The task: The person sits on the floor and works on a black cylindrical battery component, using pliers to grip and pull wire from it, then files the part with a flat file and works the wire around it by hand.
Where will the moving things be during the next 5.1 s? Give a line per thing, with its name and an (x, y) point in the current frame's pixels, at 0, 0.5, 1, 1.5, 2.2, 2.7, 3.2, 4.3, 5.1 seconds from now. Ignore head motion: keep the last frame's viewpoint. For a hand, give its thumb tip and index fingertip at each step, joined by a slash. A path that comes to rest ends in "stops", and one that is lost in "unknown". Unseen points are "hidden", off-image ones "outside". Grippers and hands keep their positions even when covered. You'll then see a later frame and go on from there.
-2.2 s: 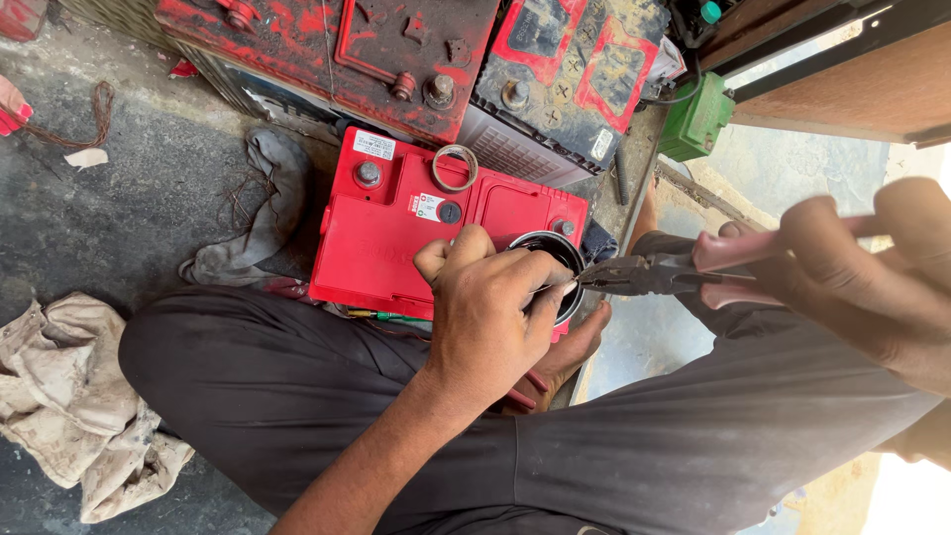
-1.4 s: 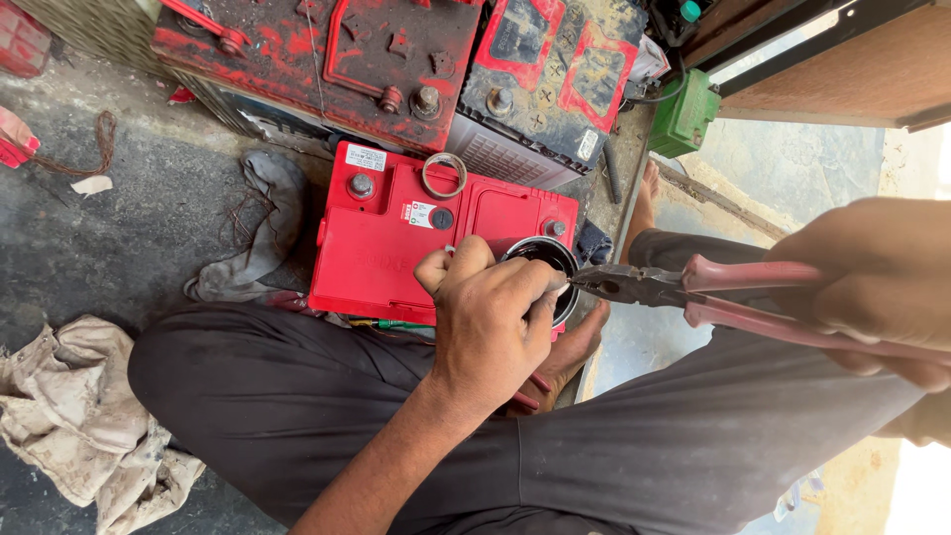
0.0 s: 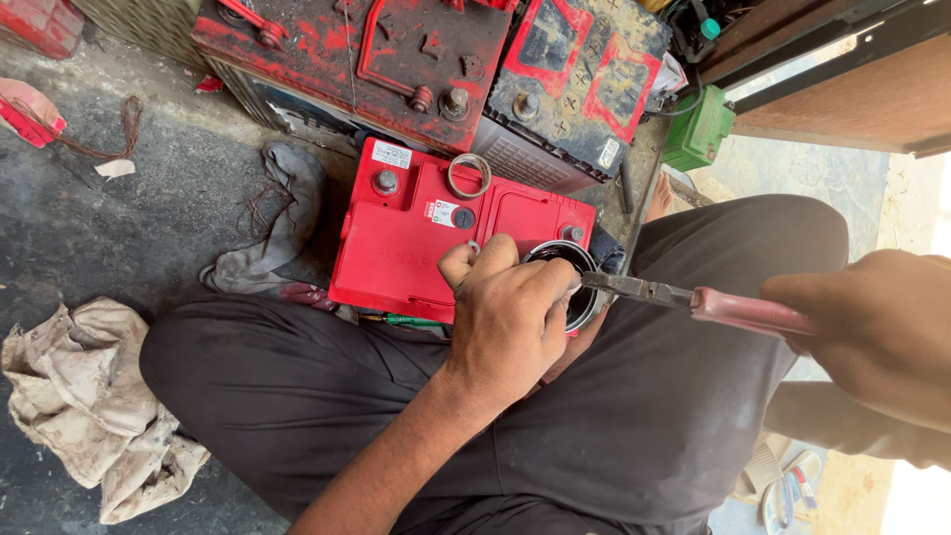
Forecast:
pink-handled pliers: (706, 305) (698, 321) (722, 275) (695, 286) (691, 309) (686, 328) (705, 287) (690, 315) (727, 353)
thin copper wire: hidden hidden (399, 350) (407, 340) (405, 336) (405, 335) hidden (402, 335) (518, 313)
left hand: (563, 290)/(564, 295) (569, 292)/(571, 281) (571, 300)/(572, 276) (570, 300)/(579, 280) (571, 300)/(578, 277) (563, 299)/(575, 277) (574, 298)/(578, 274) (575, 301)/(579, 276) (558, 300)/(557, 279)
right hand: (801, 334)/(763, 338) (831, 385)/(789, 353) (807, 263)/(741, 268) (789, 304)/(744, 272) (813, 343)/(764, 326) (824, 373)/(772, 355) (810, 292)/(766, 276) (751, 443)/(669, 333) (670, 377)/(680, 359)

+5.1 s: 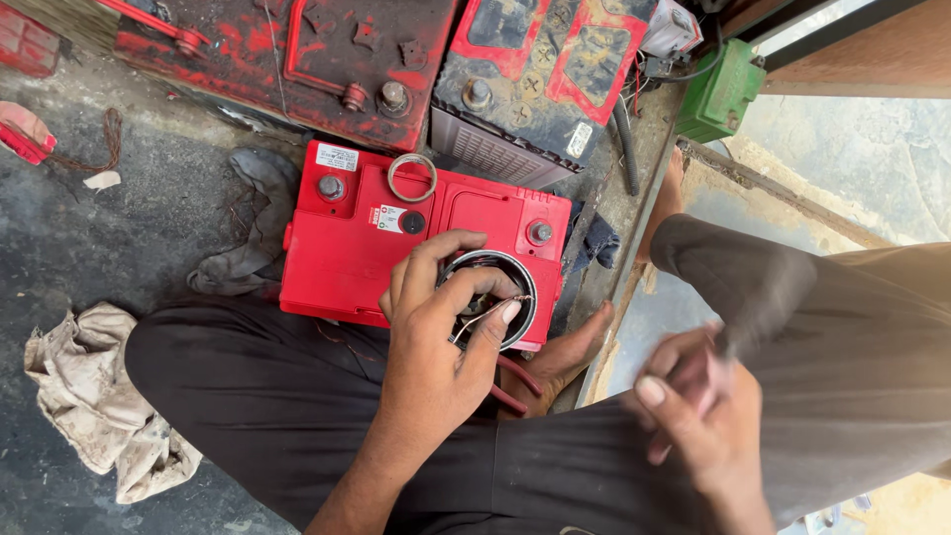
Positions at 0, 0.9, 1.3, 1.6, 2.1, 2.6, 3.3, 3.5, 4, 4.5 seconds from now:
pink-handled pliers: (719, 364) (577, 327) (574, 326) (575, 326) (585, 324) (580, 323) (580, 331) (580, 332) (584, 323) (579, 330)
right hand: (650, 389)/(668, 367) (592, 367)/(576, 323) (581, 355)/(569, 326) (585, 356)/(573, 322) (603, 356)/(588, 322) (569, 321)/(599, 301) (601, 359)/(619, 335) (600, 355)/(618, 332) (607, 365)/(587, 319) (593, 371)/(593, 338)

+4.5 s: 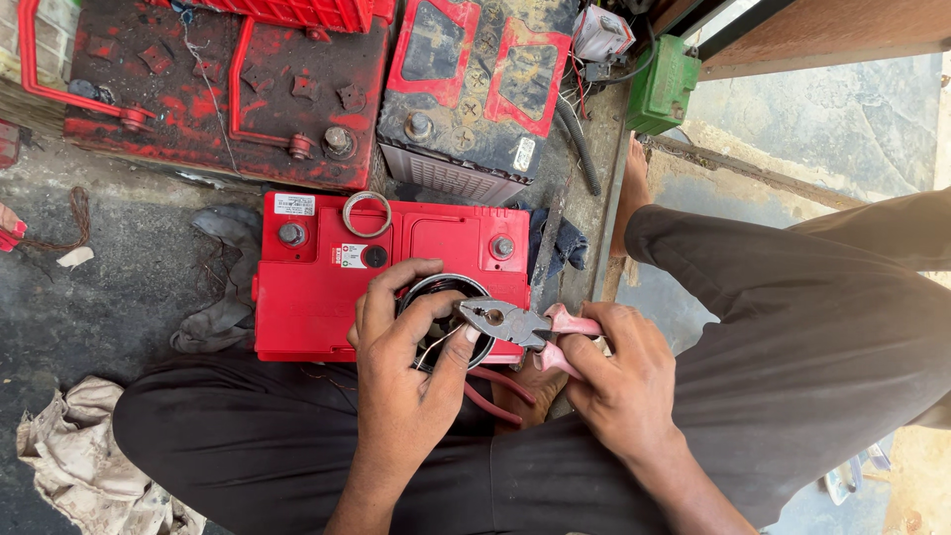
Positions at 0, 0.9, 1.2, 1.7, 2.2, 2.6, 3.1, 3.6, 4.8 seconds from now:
pink-handled pliers: (553, 336) (553, 280) (560, 276) (544, 314) stops
black cylindrical component with metal rim: (447, 322) (452, 319) (452, 319) (455, 321) (470, 331) (463, 347) stops
thin copper wire: (428, 349) (462, 326) (476, 316) (476, 283) (432, 312) (429, 314) (438, 315) (432, 315) (416, 357)
left hand: (470, 333)/(463, 302) (487, 383)/(470, 344) (460, 335)/(452, 309) (460, 277)/(452, 253) (446, 316)/(424, 293) (441, 324)/(421, 310) (436, 321)/(425, 318) (438, 319)/(424, 316) (434, 344)/(417, 353)
right hand: (575, 373)/(567, 342) (553, 306)/(562, 279) (540, 288)/(544, 257) (505, 319)/(507, 279) (488, 291)/(477, 267) (485, 313)/(455, 289) (485, 323)/(456, 291) (519, 405)/(464, 296) (481, 310)/(472, 298)

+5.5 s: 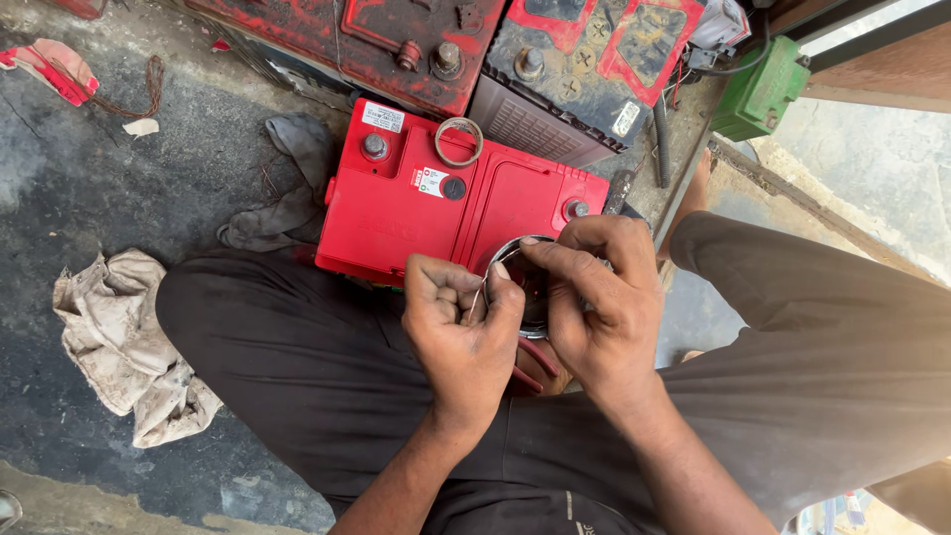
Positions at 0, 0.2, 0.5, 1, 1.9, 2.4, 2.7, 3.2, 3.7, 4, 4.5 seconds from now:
pink-handled pliers: (607, 285) (607, 285) (607, 285) (607, 285) (597, 256) (654, 349) (548, 377) (562, 357) (559, 359) stops
black cylindrical component with metal rim: (529, 287) (528, 286) (533, 286) (543, 292) (543, 290) (545, 291) (552, 299) stops
thin copper wire: (478, 294) (486, 294) (492, 292) (500, 278) (347, 315) (495, 269) (502, 271) (511, 267) stops
left hand: (505, 269)/(473, 289) (512, 267)/(479, 290) (515, 265)/(481, 291) (520, 267)/(494, 254) (531, 269)/(516, 259) (536, 256)/(501, 260) (554, 250)/(507, 262) (556, 251)/(528, 267) (561, 243)/(532, 270) (556, 247)/(527, 267) (553, 241)/(520, 267)
right hand: (554, 273)/(534, 247) (551, 275)/(529, 252) (551, 279)/(523, 249) (572, 266)/(584, 229) (593, 287)/(609, 267) (678, 465)/(606, 377) (615, 499)/(518, 397) (628, 489)/(529, 371) (639, 508)/(530, 378) (642, 504)/(534, 401) (620, 499)/(527, 375)

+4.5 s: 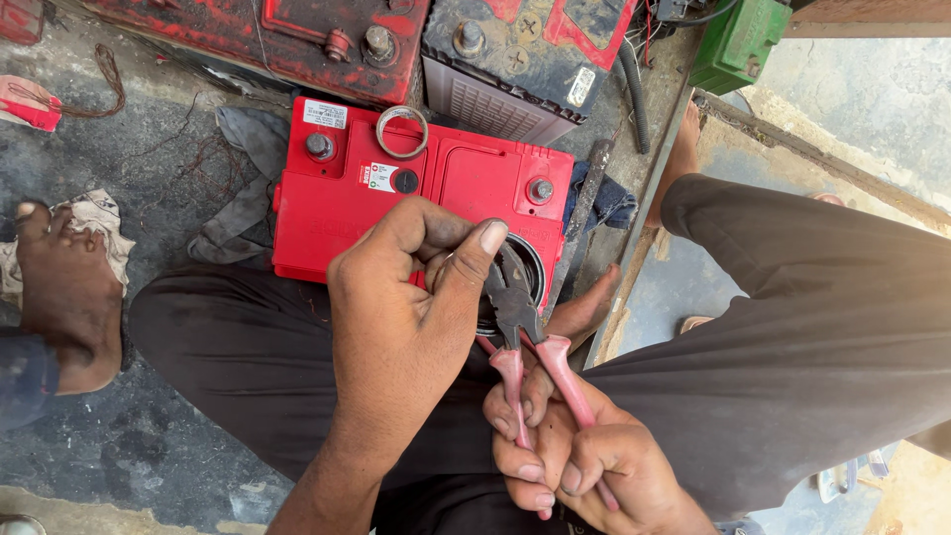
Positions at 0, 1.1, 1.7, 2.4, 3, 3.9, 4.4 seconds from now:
pink-handled pliers: (529, 354) (565, 369) (609, 330) (614, 363) (537, 360) (549, 359) (538, 367)
thin copper wire: (450, 256) (291, 310) hidden hidden hidden (420, 281) (436, 289)
left hand: (496, 229)/(467, 260) (480, 275)/(496, 231) (482, 259)/(483, 243) (465, 273)/(481, 245) (519, 223)/(493, 227) (506, 341)/(467, 207) (532, 309)/(478, 222)
right hand: (594, 490)/(498, 367) (639, 511)/(540, 412) (628, 430)/(577, 351) (694, 491)/(577, 409) (600, 499)/(503, 398) (631, 501)/(512, 355) (572, 509)/(517, 369)

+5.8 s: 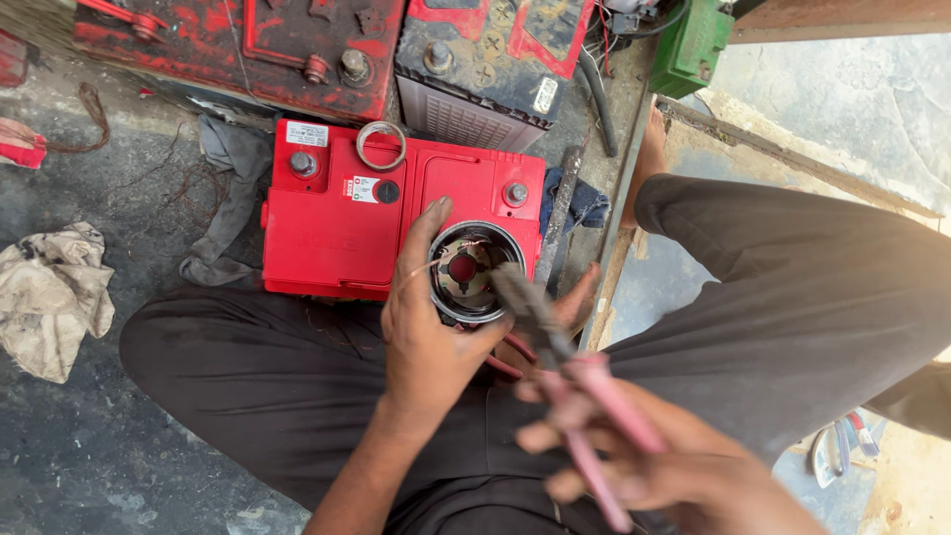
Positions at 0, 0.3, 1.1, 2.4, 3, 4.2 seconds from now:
pink-handled pliers: (572, 374) (627, 244) (542, 249) stops
thin copper wire: (418, 269) (416, 263) (387, 280) (372, 324) (360, 327) (378, 329)
left hand: (519, 298)/(433, 213) (466, 261)/(465, 211) (472, 247)/(467, 230) (466, 247)/(451, 240) (465, 245)/(453, 239) (458, 242)/(439, 210)
right hand: (634, 494)/(554, 386) (614, 289)/(615, 250) (492, 266)/(497, 220) (506, 247)/(513, 231) (508, 241)/(508, 221) (545, 317)/(543, 299)

